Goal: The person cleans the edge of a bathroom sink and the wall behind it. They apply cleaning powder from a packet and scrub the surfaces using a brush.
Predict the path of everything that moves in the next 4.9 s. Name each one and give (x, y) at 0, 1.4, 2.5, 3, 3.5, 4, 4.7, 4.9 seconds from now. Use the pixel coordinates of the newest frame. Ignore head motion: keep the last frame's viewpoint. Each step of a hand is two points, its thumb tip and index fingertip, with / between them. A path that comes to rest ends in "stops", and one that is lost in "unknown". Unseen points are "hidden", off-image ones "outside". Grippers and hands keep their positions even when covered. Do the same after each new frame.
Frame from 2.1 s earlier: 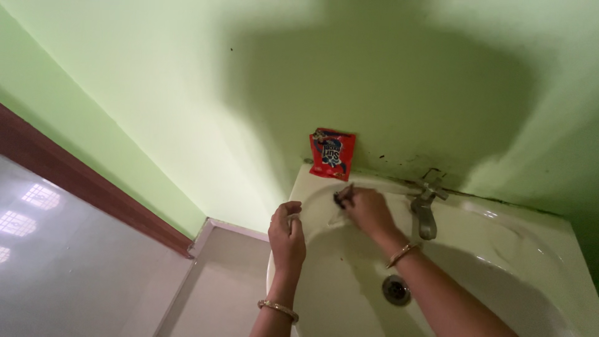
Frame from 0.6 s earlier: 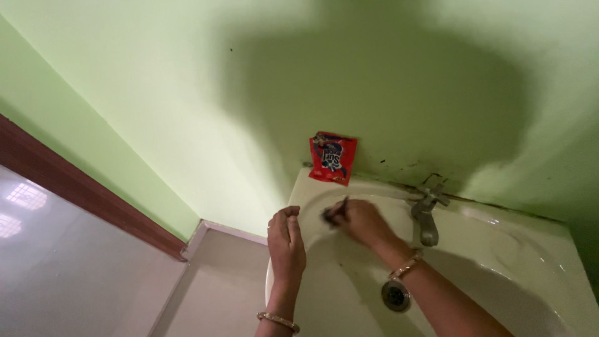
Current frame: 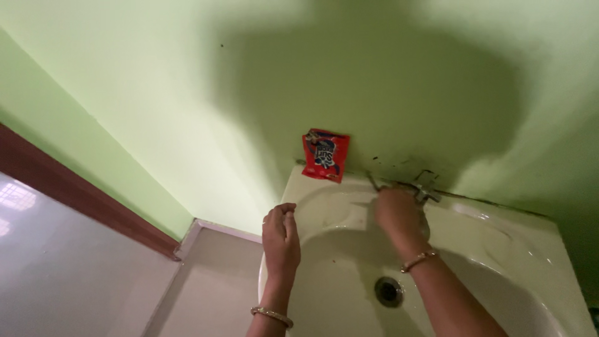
small black scrubbing brush: (376, 186) (329, 214) (331, 220) (323, 218) (316, 215) (321, 208) (369, 195) (360, 206)
right hand: (382, 202)/(383, 205) (338, 220)/(331, 217) (340, 225)/(333, 221) (330, 219)/(319, 216) (325, 218)/(317, 217) (333, 213)/(322, 211) (368, 206)/(371, 210) (365, 218)/(363, 219)

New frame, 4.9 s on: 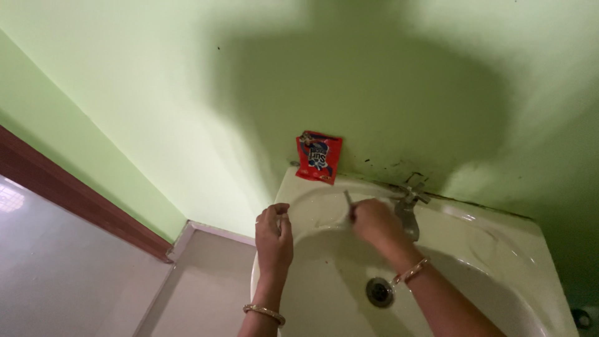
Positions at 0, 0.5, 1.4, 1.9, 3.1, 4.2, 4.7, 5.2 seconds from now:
small black scrubbing brush: (352, 208) (325, 224) (298, 221) (307, 234) (306, 231) (334, 191) (354, 204) (357, 218)
left hand: (284, 217)/(286, 209) (282, 216)/(284, 209) (275, 216)/(280, 207) (257, 249)/(265, 237) (264, 246)/(270, 235) (256, 239)/(258, 227) (277, 211)/(278, 206) (282, 212)/(280, 207)
right hand: (357, 220)/(355, 221) (331, 228)/(323, 225) (292, 228)/(293, 224) (307, 239)/(305, 236) (307, 231)/(303, 230) (330, 196)/(325, 194) (354, 207)/(347, 203) (365, 228)/(355, 219)

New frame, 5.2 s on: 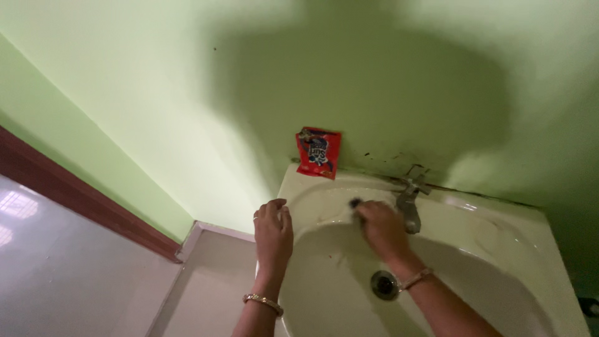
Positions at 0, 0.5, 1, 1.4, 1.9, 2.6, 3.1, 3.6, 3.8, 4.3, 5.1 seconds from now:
small black scrubbing brush: (358, 212) (318, 263) (323, 278) (320, 268) (288, 261) (318, 269) (331, 261) (340, 275) (338, 292) (340, 279) (338, 276)
left hand: (283, 208)/(282, 202) (282, 208)/(282, 202) (280, 207)/(280, 201) (279, 206)/(279, 200) (233, 215)/(254, 204) (266, 221)/(273, 212) (292, 215)/(280, 203) stops
right hand: (367, 221)/(357, 212) (304, 269)/(303, 264) (307, 287)/(306, 284) (300, 280)/(298, 276) (289, 260)/(281, 263) (308, 276)/(303, 272) (316, 261)/(312, 258) (328, 284)/(328, 277) (325, 304)/(324, 298) (329, 290)/(330, 286) (325, 289)/(330, 286)

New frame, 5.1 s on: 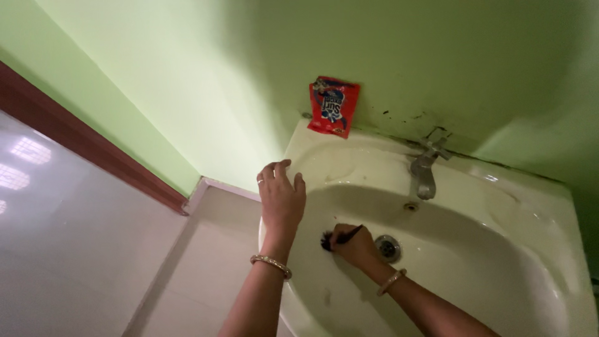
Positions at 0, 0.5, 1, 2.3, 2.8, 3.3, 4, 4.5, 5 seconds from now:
small black scrubbing brush: (342, 238) (344, 238) (359, 205) (368, 192) (385, 196) (390, 207) (393, 170) (398, 158) (395, 153)
left hand: (297, 175)/(286, 162) (299, 176)/(288, 162) (299, 175)/(289, 162) (300, 175)/(289, 162) (297, 175)/(286, 162) (350, 198)/(359, 184) (395, 166)/(389, 164) (400, 160)/(399, 154) (393, 154)/(398, 149)
right hand: (328, 249)/(333, 247) (330, 250)/(335, 247) (354, 196)/(348, 199) (368, 210)/(363, 199) (382, 192)/(378, 189) (388, 210)/(398, 207) (590, 254)/(594, 234) (568, 302)/(567, 294) (574, 301)/(571, 289)

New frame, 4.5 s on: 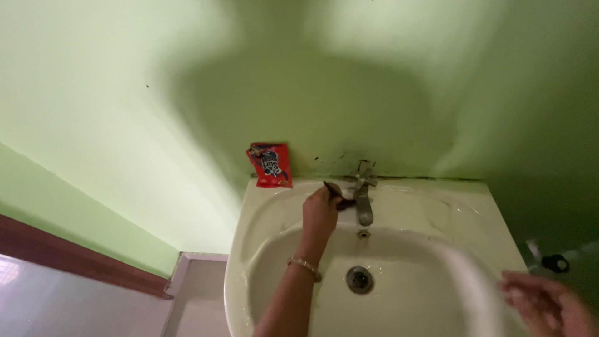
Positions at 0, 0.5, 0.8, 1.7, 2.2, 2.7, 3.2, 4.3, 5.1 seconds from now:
small black scrubbing brush: (337, 197) (335, 191) (343, 201) (343, 210) (340, 203) (340, 209) (347, 210) (353, 224) (309, 195)
left hand: (338, 197)/(337, 192) (334, 193)/(337, 188) (343, 206)/(343, 199) (348, 213)/(348, 209) (348, 211)/(349, 205) (345, 213)/(345, 209) (354, 210)/(351, 209) (352, 225)/(350, 223) (305, 197)/(307, 195)
right hand: (514, 294)/(512, 287) (507, 293)/(503, 282) (416, 260)/(415, 249) (366, 189)/(363, 185) (369, 187)/(361, 184) (369, 187)/(362, 183) (370, 192)/(364, 183) (370, 189)/(360, 182) (369, 190)/(358, 181)

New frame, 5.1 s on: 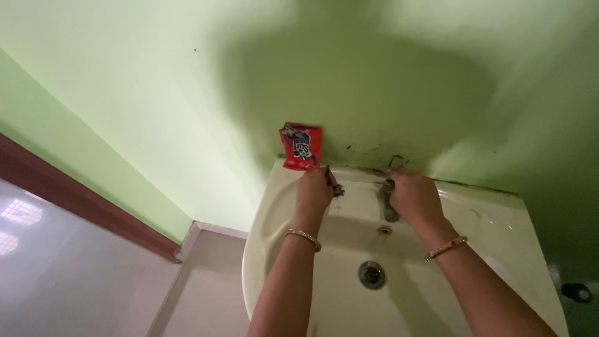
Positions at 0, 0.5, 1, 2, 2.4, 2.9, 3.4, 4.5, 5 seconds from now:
small black scrubbing brush: (332, 183) (345, 203) (335, 218) (348, 192) (344, 186) (311, 188) (321, 186) (451, 218) (419, 199)
left hand: (328, 184)/(331, 182) (341, 201)/(336, 199) (334, 222)/(335, 219) (348, 201)/(342, 198) (341, 198)/(341, 194) (314, 203)/(312, 200) (321, 197)/(320, 196) (273, 201)/(258, 192) (273, 207)/(263, 192)
right hand: (399, 187)/(388, 175) (398, 186)/(389, 177) (399, 186)/(390, 178) (398, 186)/(389, 176) (401, 187)/(391, 176) (400, 186)/(390, 177) (389, 191)/(383, 176) (433, 221)/(433, 216) (407, 209)/(406, 203)

